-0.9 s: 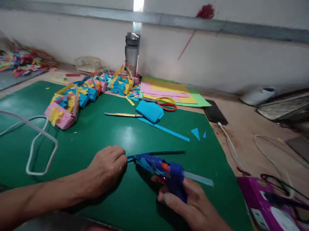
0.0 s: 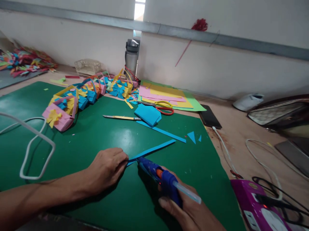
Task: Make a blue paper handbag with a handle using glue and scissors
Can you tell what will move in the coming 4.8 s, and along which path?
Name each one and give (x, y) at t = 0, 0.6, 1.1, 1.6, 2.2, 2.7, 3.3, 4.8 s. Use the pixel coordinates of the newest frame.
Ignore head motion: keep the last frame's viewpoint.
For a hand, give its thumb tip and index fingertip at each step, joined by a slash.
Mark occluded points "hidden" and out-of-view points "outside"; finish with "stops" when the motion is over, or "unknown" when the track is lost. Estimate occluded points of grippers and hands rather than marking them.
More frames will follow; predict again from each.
blue hot glue gun: (163, 177) (174, 168) (165, 171) (153, 178) (158, 176) (171, 170) (180, 167) (206, 130)
wide blue paper strip: (149, 151) (148, 151) (147, 151) (148, 151) (148, 152) (148, 152) (148, 153) (160, 135)
left hand: (125, 160)/(123, 166) (124, 163)/(122, 169) (123, 163)/(119, 170) (123, 163)/(120, 169) (123, 162)/(120, 169) (122, 162)/(119, 169) (122, 163)/(118, 170) (141, 116)/(139, 120)
right hand: (161, 193)/(155, 169) (170, 184)/(168, 182) (162, 190)/(160, 182) (152, 199)/(150, 195) (156, 194)/(154, 191) (167, 186)/(165, 181) (172, 181)/(173, 182) (169, 146)/(170, 154)

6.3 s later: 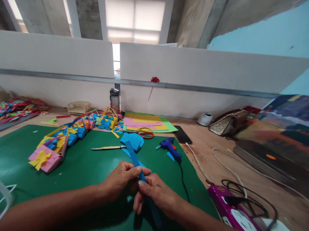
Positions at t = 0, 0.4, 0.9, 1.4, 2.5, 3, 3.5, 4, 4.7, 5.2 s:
wide blue paper strip: (142, 178) (139, 180) (142, 173) (144, 181) (128, 157) (128, 159) (142, 186) (147, 174) (152, 168) (153, 167)
yellow-handled knife: (109, 148) (109, 148) (109, 148) (109, 148) (109, 148) (109, 148) (109, 148) (109, 148) (109, 148) (96, 140)
left hand: (144, 166)/(148, 174) (132, 146)/(137, 153) (140, 158)/(146, 163) (135, 145)/(138, 153) (127, 145)/(130, 152) (129, 145)/(128, 153) (130, 142)/(129, 148) (154, 174)/(155, 182) (121, 131)/(121, 137) (113, 140)/(116, 141)
right hand: (139, 182)/(134, 190) (135, 186)/(134, 199) (138, 171)/(132, 186) (137, 180)/(137, 197) (136, 178)/(136, 193) (140, 169)/(135, 185) (147, 200)/(146, 210) (148, 186)/(148, 200) (152, 180)/(150, 192) (152, 177)/(150, 189)

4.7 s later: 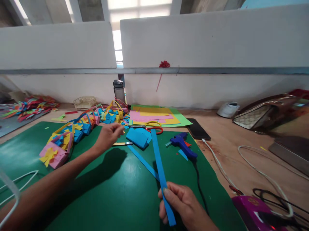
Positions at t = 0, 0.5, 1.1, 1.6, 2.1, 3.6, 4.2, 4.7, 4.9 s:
wide blue paper strip: (161, 172) (162, 171) (175, 156) (173, 160) (172, 162) (164, 160) (146, 168) (147, 169) (149, 166)
narrow blue paper strip: (144, 162) (144, 162) (152, 167) (115, 146) stops
folded blue paper bag: (139, 137) (139, 137) (139, 137) (139, 137) (141, 134) (138, 172) (128, 164) (128, 166) (127, 163)
yellow-handled knife: (118, 144) (100, 137) (108, 134) stops
left hand: (125, 128)/(126, 134) (119, 136)/(122, 137) (143, 165)/(142, 166) (125, 142)/(129, 142) (133, 136)/(133, 138) (140, 169)/(135, 168) (129, 163)/(128, 156) (128, 158)/(128, 143) (128, 156)/(129, 151)
right hand: (160, 186)/(158, 199) (161, 183)/(159, 195) (169, 168)/(161, 170) (169, 171)/(161, 175) (169, 172)/(161, 178) (159, 173)/(164, 184) (161, 164)/(164, 167) (146, 166)/(146, 145) (152, 165)/(147, 145)

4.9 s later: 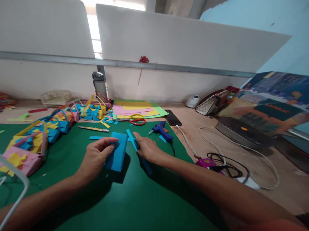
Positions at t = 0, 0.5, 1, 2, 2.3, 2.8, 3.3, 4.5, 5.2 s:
blue hot glue gun: (161, 131) (161, 131) (161, 131) (161, 131) (158, 129) (166, 117) (161, 165) (156, 178) (150, 174)
wide blue paper strip: (138, 150) (144, 148) (144, 141) (129, 149) (127, 150) (121, 150) (118, 152) (116, 153) (114, 153)
folded blue paper bag: (116, 151) (117, 152) (119, 149) (123, 146) (120, 140) (118, 137) (119, 137) (115, 133) (113, 132)
left hand: (117, 145)/(117, 141) (119, 145)/(116, 139) (123, 143)/(121, 139) (129, 139)/(126, 144) (125, 137)/(123, 142) (123, 136)/(124, 139) (124, 138)/(124, 140) (124, 140)/(126, 140) (123, 139)/(125, 138)
right hand: (139, 151)/(134, 134) (149, 152)/(140, 138) (142, 142)/(142, 127) (137, 148)/(137, 130) (157, 132)/(157, 127) (165, 122)/(165, 113) (159, 181)/(160, 182) (157, 195)/(152, 175) (152, 192)/(151, 189)

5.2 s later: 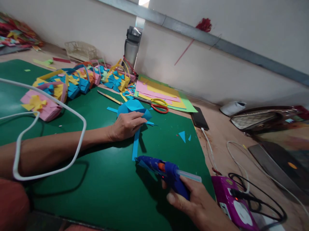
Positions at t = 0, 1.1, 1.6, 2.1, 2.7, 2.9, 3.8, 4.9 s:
blue hot glue gun: (165, 171) (160, 171) (160, 171) (158, 171) (159, 167) (195, 170) (175, 117) (205, 123)
wide blue paper strip: (137, 136) (134, 145) (134, 145) (133, 145) (134, 145) (134, 144) (142, 133) (212, 111)
folded blue paper bag: (135, 111) (138, 113) (138, 113) (138, 112) (137, 112) (138, 112) (140, 107) (150, 118)
left hand: (143, 123)/(146, 122) (145, 133)/(149, 131) (145, 133)/(149, 131) (145, 132)/(149, 130) (144, 133)/(149, 130) (144, 133)/(149, 130) (147, 117)/(146, 119) (151, 123)/(148, 117)
right hand: (165, 191)/(160, 184) (162, 191)/(158, 186) (161, 190)/(156, 184) (159, 189)/(157, 187) (160, 187)/(155, 178) (181, 185)/(176, 180) (178, 124)/(179, 117) (187, 134)/(189, 144)

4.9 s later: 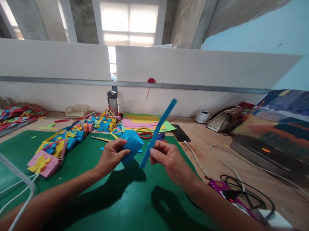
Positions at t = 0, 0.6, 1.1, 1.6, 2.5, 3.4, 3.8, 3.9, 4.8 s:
wide blue paper strip: (156, 131) (192, 130) (192, 134) (191, 135) (181, 135) (166, 130) (162, 130) stops
folded blue paper bag: (129, 146) (133, 158) (136, 160) (136, 160) (137, 164) (142, 182) (143, 187) stops
left hand: (131, 150)/(128, 146) (132, 169)/(135, 173) (136, 174)/(143, 172) (135, 174)/(141, 169) (143, 177)/(147, 173) (145, 169)/(140, 181) (145, 169)/(141, 182) (145, 169)/(141, 182) (146, 172)/(141, 180)
right hand: (149, 149)/(153, 156) (157, 153)/(157, 158) (156, 156)/(155, 162) (155, 157)/(155, 163) (153, 156)/(156, 163) (151, 156)/(158, 166) (151, 157)/(155, 167) stops

